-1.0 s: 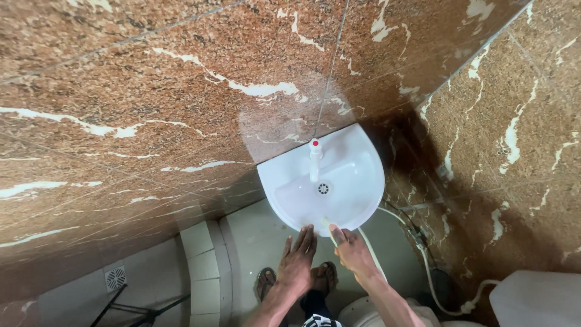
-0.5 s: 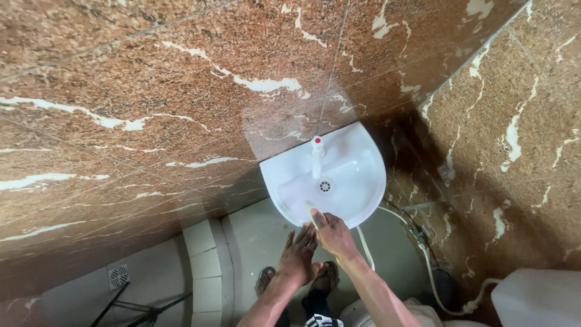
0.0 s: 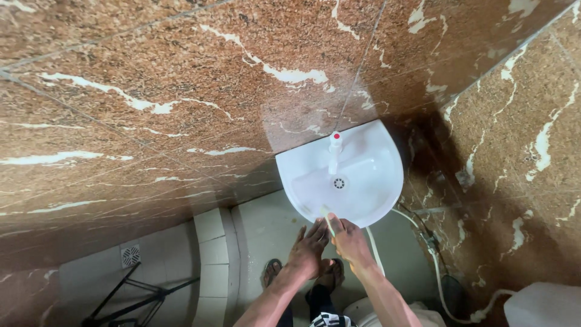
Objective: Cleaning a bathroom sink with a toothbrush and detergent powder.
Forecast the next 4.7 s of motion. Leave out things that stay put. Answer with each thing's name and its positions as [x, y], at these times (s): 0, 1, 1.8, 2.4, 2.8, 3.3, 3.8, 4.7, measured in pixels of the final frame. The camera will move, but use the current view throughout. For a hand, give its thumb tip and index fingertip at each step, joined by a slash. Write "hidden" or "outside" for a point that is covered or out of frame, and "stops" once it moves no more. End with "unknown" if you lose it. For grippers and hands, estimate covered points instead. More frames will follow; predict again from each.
white handheld bidet sprayer with hose: [329, 221] [380, 218] [371, 218] [385, 220] [377, 205] [403, 170] [361, 125] [347, 129]
left hand: [330, 264]/[327, 228] [330, 259]/[328, 225] [330, 263]/[328, 226] [331, 262]/[328, 225] [332, 261]/[327, 225] [335, 259]/[326, 224] [339, 254]/[329, 221] [339, 255]/[330, 221]
right hand: [333, 216]/[331, 234] [383, 210]/[380, 226] [371, 212]/[367, 227] [388, 208]/[385, 224] [384, 196]/[379, 213] [407, 186]/[412, 175] [372, 133]/[370, 116] [358, 136]/[360, 123]

